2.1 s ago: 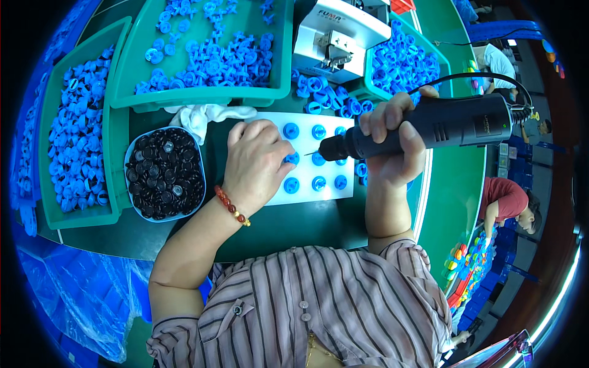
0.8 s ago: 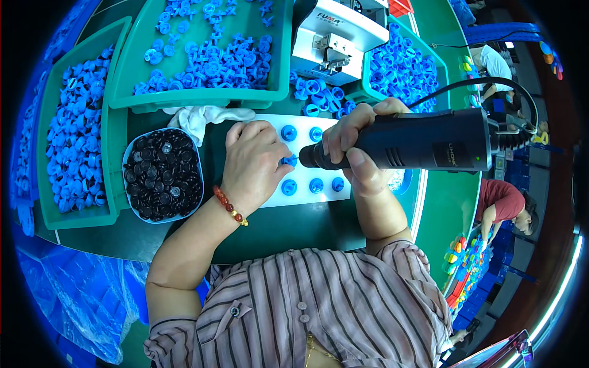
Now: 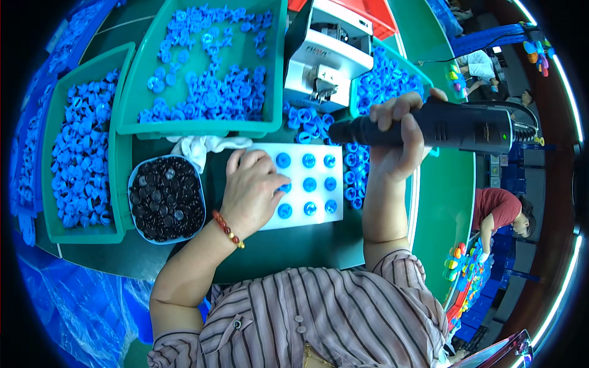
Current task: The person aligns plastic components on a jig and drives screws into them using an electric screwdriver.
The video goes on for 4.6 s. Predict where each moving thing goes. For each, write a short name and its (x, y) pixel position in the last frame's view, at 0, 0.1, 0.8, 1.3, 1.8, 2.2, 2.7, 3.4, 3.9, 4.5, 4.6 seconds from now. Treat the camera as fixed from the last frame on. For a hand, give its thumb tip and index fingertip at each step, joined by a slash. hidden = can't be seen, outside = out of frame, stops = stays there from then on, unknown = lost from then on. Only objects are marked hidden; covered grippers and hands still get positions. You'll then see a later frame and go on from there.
black electric screwdriver: (428, 127) (430, 104) (417, 70) (398, 139) (385, 153) (381, 155) (382, 154) (420, 76) (417, 72) (400, 152) (389, 172)
left hand: (281, 196)/(284, 184) (284, 197)/(285, 184) (284, 195)/(284, 184) (284, 193)/(280, 184) (282, 194)/(278, 185) (282, 194)/(279, 186) (283, 194)/(281, 184) (286, 221)/(284, 209) (276, 220)/(275, 212) stops
right hand: (406, 120)/(431, 85) (407, 88)/(436, 67) (380, 56)/(407, 37) (384, 143)/(400, 95) (353, 163)/(374, 107) (345, 168)/(368, 109) (340, 171)/(363, 114) (391, 58)/(418, 44) (380, 58)/(409, 38) (391, 155)/(409, 103) (372, 183)/(391, 126)

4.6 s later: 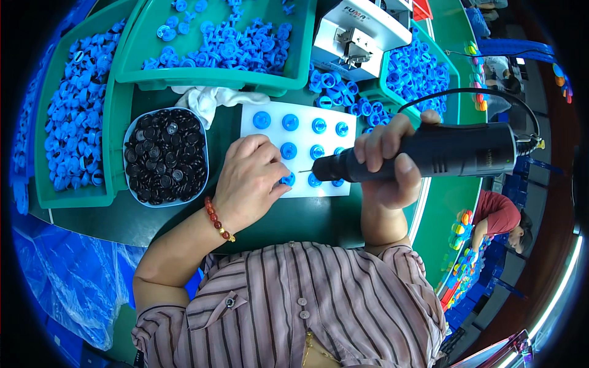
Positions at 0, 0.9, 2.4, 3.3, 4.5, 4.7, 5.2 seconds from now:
black electric screwdriver: (421, 155) (410, 172) (457, 58) (406, 158) (400, 202) (413, 161) (466, 117)
white jig plate with blue parts: (301, 152) (301, 152) (301, 152) (301, 152) (301, 152) (301, 152) (291, 159)
right hand: (404, 163)/(428, 106) (371, 187)/(403, 125) (430, 32)/(453, 26) (375, 173)/(399, 108) (345, 214)/(381, 167) (387, 175)/(412, 108) (435, 105)/(454, 74)

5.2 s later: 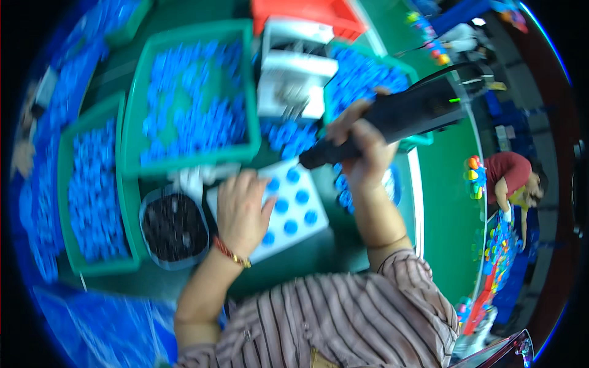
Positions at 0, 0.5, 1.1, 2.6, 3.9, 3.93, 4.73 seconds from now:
black electric screwdriver: (394, 120) (387, 79) (381, 79) (372, 69) (351, 148) (350, 149) (342, 137)
right hand: (354, 127)/(373, 85) (339, 83)/(365, 52) (338, 80)/(365, 54) (330, 66)/(355, 39) (314, 159)/(335, 107) (313, 161)/(334, 109) (306, 157)/(319, 103)

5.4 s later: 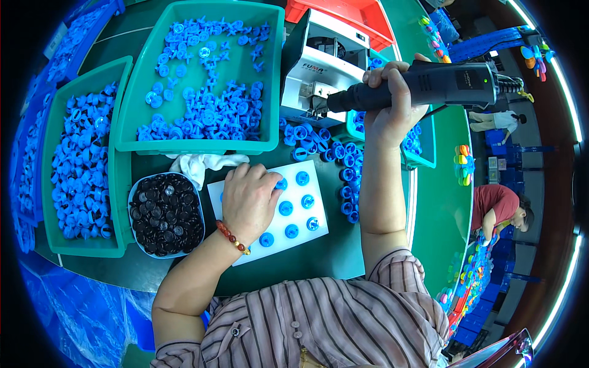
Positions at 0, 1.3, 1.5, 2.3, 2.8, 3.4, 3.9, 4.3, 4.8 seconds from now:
black electric screwdriver: (418, 88) (387, 153) (382, 154) (371, 138) (423, 110) (414, 89) (407, 80) (403, 166) (399, 181)
left hand: (276, 193)/(277, 182) (277, 190)/(277, 173) (276, 191)/(272, 181) (276, 191)/(273, 185) (290, 219)/(286, 207) (287, 216)/(286, 208) (287, 218)/(285, 209) (288, 214)/(286, 203) (294, 212)/(292, 207)
right hand: (393, 72)/(418, 55) (363, 157)/(386, 107) (351, 157)/(377, 110) (312, 152)/(336, 104) (404, 93)/(428, 72) (384, 73)/(411, 55) (377, 70)/(400, 52) (394, 166)/(410, 122) (395, 186)/(411, 133)

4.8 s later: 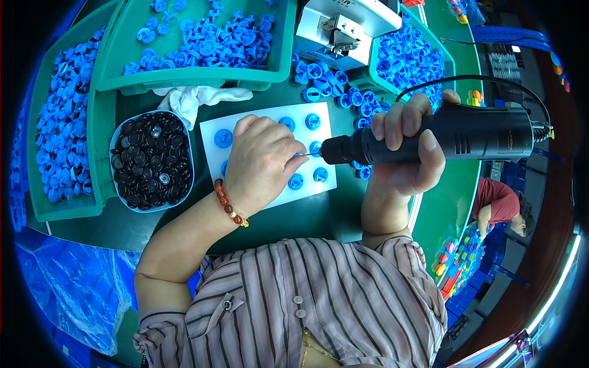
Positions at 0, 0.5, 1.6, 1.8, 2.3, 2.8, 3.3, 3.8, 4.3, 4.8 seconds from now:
black electric screwdriver: (434, 137) (435, 146) (439, 152) (441, 155) (424, 147) (416, 142) (416, 125) (453, 103) (459, 48) (453, 44)
left hand: (300, 161)/(299, 155) (298, 161)/(294, 157) (298, 156)/(298, 154) (300, 158)/(300, 156) (287, 165)/(289, 151) (287, 162)/(288, 152) (287, 163)/(286, 153) (289, 163)/(291, 153) (289, 166)/(286, 153) (288, 164)/(286, 155)
right hand: (432, 141)/(451, 86) (434, 152)/(454, 94) (440, 159)/(464, 101) (445, 163)/(469, 105) (403, 154)/(433, 95) (383, 148)/(413, 88) (357, 137)/(387, 76) (443, 99)/(463, 57) (434, 22)/(460, 15) (416, 19)/(448, 9)

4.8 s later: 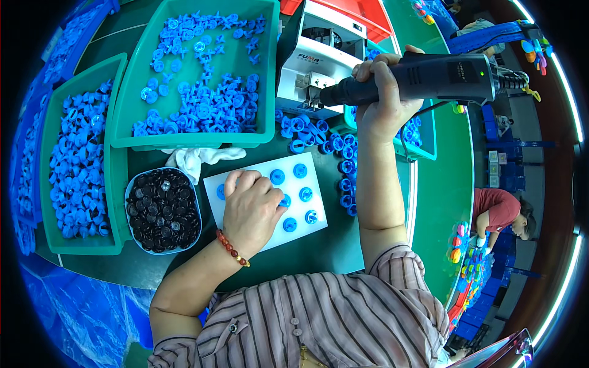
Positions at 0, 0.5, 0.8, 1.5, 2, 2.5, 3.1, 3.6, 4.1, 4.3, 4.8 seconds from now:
black electric screwdriver: (412, 80) (414, 81) (411, 81) (413, 85) (416, 88) (419, 132) (409, 162) (407, 170) (407, 178) (406, 184) (383, 181)
left hand: (282, 209)/(280, 202) (282, 210)/(281, 202) (282, 210)/(280, 201) (282, 210)/(280, 202) (285, 210)/(279, 202) (284, 191)/(282, 178) (284, 193)/(280, 184) (283, 192)/(278, 192) (286, 196)/(283, 192) (283, 200)/(280, 187) (282, 209)/(281, 198)
right hand: (375, 66)/(405, 46) (378, 66)/(407, 45) (375, 66)/(404, 45) (378, 67)/(409, 47) (380, 70)/(413, 50) (422, 128)/(436, 82) (422, 161)/(435, 107) (421, 170)/(435, 114) (417, 182)/(436, 121) (409, 191)/(431, 129) (355, 191)/(380, 135)

